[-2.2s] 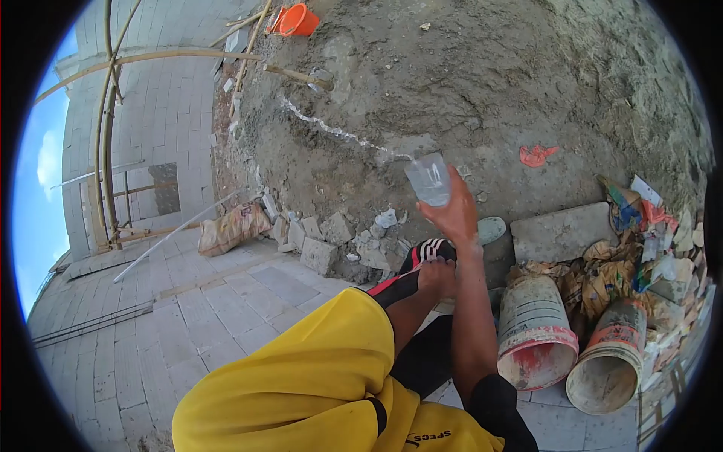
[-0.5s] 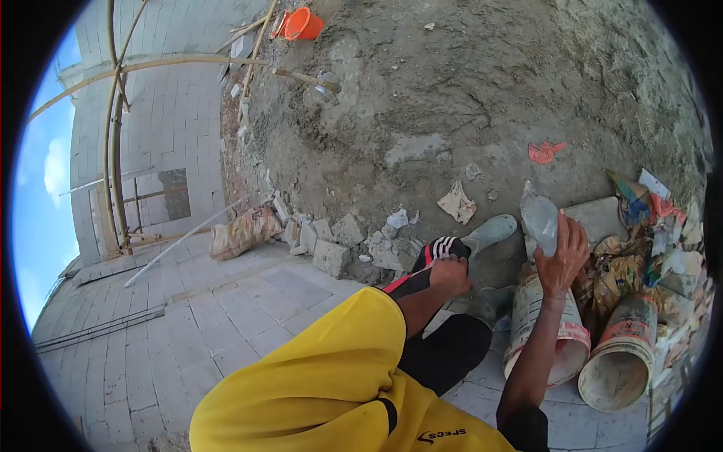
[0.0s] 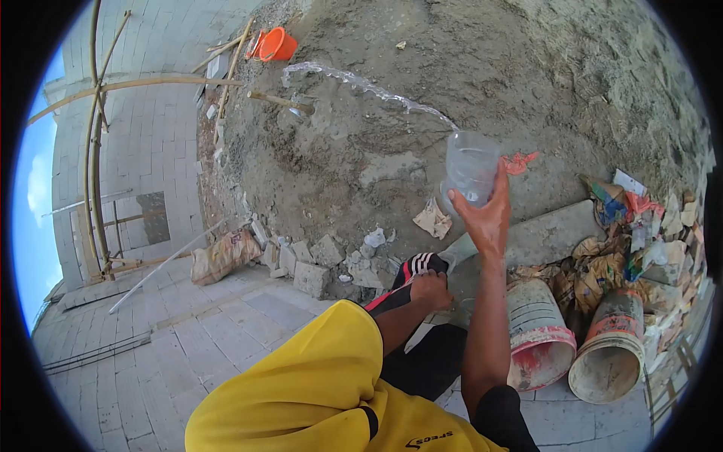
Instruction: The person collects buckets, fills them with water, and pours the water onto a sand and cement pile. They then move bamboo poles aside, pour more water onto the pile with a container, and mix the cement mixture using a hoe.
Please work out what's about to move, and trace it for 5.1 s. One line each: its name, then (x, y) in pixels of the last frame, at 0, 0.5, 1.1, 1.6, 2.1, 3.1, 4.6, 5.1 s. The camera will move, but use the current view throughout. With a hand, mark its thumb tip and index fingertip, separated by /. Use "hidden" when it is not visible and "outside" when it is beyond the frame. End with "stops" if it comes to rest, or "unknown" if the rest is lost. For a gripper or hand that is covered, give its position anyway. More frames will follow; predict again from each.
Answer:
clear plastic container: (471, 169) (617, 359) (607, 382) (597, 403) (428, 137) (589, 425) hidden hidden
left hand: (450, 294)/(439, 279) (457, 299)/(446, 281) (460, 295)/(451, 279) (460, 292)/(446, 279) (365, 269)/(359, 260) (308, 360)/(310, 352) (242, 299)/(253, 303) (200, 261)/(203, 264)
right hand: (454, 193)/(503, 160) (614, 352)/(627, 366) (601, 316)/(615, 321) (589, 398)/(604, 408) (445, 193)/(459, 118) (583, 427)/(603, 417) (305, 257)/(314, 252) (229, 208)/(236, 211)

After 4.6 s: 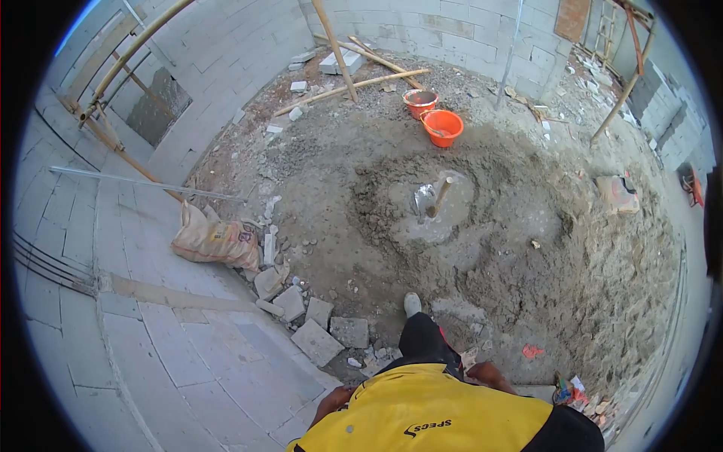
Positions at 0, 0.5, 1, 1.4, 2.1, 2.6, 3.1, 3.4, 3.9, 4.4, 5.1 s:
hoe with wooden handle: (439, 199) (439, 199) (439, 199) (439, 199) (440, 200) (393, 185) (397, 176) (386, 173) (425, 160) (392, 159) (395, 179)
left hand: (362, 385)/(358, 388) (304, 305)/(299, 306) (260, 209)/(259, 213) (269, 156)/(267, 160) (380, 101)/(380, 97) (403, 196)/(402, 191) (409, 186)/(407, 184) (397, 180)/(393, 178) (430, 169)/(427, 168) (404, 167)/(403, 165) (404, 182)/(405, 182)
right hand: (465, 377)/(466, 374) (406, 289)/(416, 301) (340, 228)/(335, 236) (318, 198)/(314, 205) (455, 185)/(450, 196) (372, 150)/(375, 163) (371, 154)/(370, 158) (354, 151)/(353, 156) (381, 156)/(382, 161) (355, 152)/(355, 158) (368, 159)/(367, 163)

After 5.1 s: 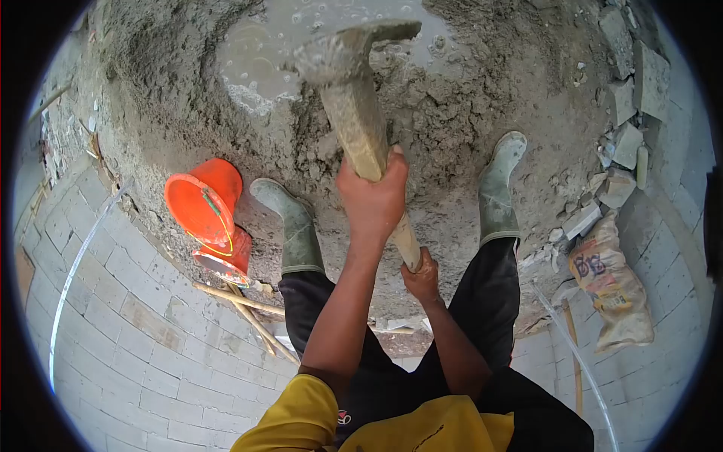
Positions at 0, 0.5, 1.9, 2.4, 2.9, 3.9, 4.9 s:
hoe with wooden handle: (373, 169) (385, 202) (386, 188) (407, 181) (428, 127) (348, 216) (396, 182)
left hand: (395, 151)/(387, 152) (408, 194)/(397, 195) (440, 173)/(433, 171) (430, 161)/(414, 162) (454, 93)/(437, 92) (393, 186)/(386, 189) (413, 145)/(407, 155)
right hand: (403, 264)/(411, 255) (384, 308)/(390, 297) (393, 280)/(402, 272) (355, 292)/(361, 282) (365, 232)/(370, 226) (379, 311)/(389, 300) (375, 292)/(380, 286)

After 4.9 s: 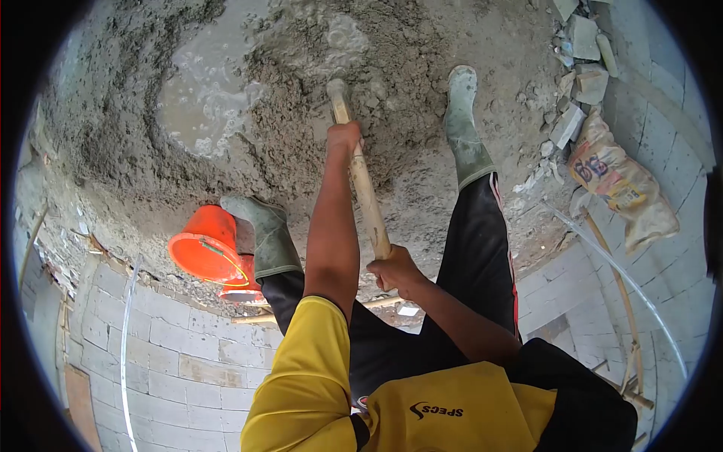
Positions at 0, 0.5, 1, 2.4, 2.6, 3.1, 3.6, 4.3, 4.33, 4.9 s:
hoe with wooden handle: (357, 163) (328, 175) (367, 160) (280, 135) (343, 161) outside (249, 67) (282, 51) (270, 9) (347, 137)
left hand: (357, 124)/(357, 134) (317, 147)/(319, 152) (367, 128)/(367, 136) (268, 96)/(276, 108) (339, 135)/(342, 142) outside (261, 12)/(256, 20) outside outside (371, 111)/(358, 108)
right hand: (369, 272)/(372, 264) (453, 171)/(455, 163) (389, 259)/(391, 252) (365, 218)/(371, 207) (402, 255)/(405, 244) (344, 137)/(348, 125) (344, 165)/(352, 148) (365, 146)/(373, 129) (358, 125)/(365, 109) (392, 239)/(397, 227)

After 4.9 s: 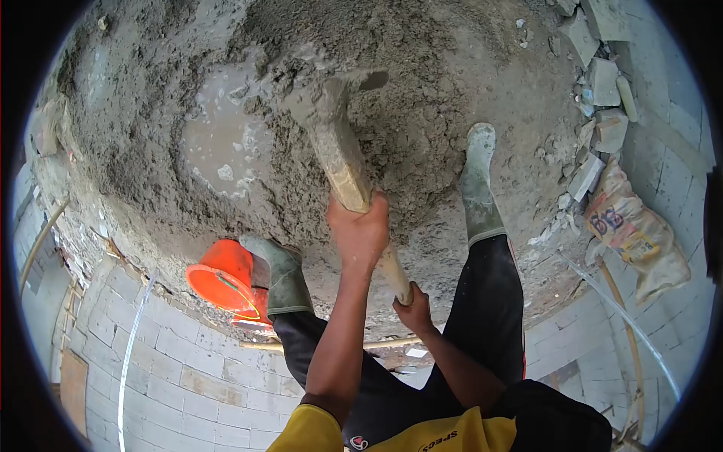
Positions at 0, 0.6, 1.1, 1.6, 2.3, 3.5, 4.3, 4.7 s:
hoe with wooden handle: (359, 206) (365, 246) (345, 207) (405, 75) (272, 163) (237, 293) (186, 279) (276, 274)
left hand: (378, 193)/(367, 186) (373, 240)/(358, 237) (345, 168)/(335, 174) (418, 71)/(390, 60) (256, 117)/(262, 126) (206, 277)/(213, 279) (160, 267)/(170, 267) (248, 262)/(252, 259)
right hand: (397, 300)/(403, 289) (379, 363)/(382, 354) (364, 315)/(369, 307) (377, 240)/(378, 230) (349, 256)/(355, 245) (349, 300)/(348, 290) (263, 294)/(262, 279) (376, 311)/(375, 296)

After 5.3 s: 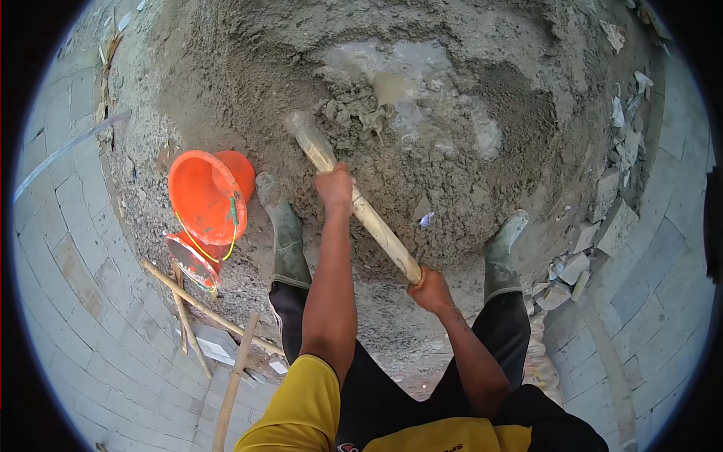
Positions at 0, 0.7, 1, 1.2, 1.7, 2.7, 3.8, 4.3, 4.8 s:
hoe with wooden handle: (350, 194) (319, 89) (335, 221) (301, 207) (344, 117) (392, 148) (431, 232) (515, 140) (566, 145)
left hand: (343, 164)/(343, 170) (316, 50)/(312, 59) (338, 198)/(336, 198) (310, 172)/(304, 171) (338, 74)/(336, 78) (415, 118)/(411, 125) (479, 220)/(472, 214) (530, 108)/(516, 105) (602, 148)/(591, 140)
right hand: (412, 285)/(417, 273) (358, 196)/(363, 190) (387, 315)/(394, 304) (379, 281)/(386, 271) (390, 226)/(401, 217) (389, 272)/(393, 262) (423, 313)/(428, 303) (481, 207)/(478, 203) (502, 211)/(503, 204)

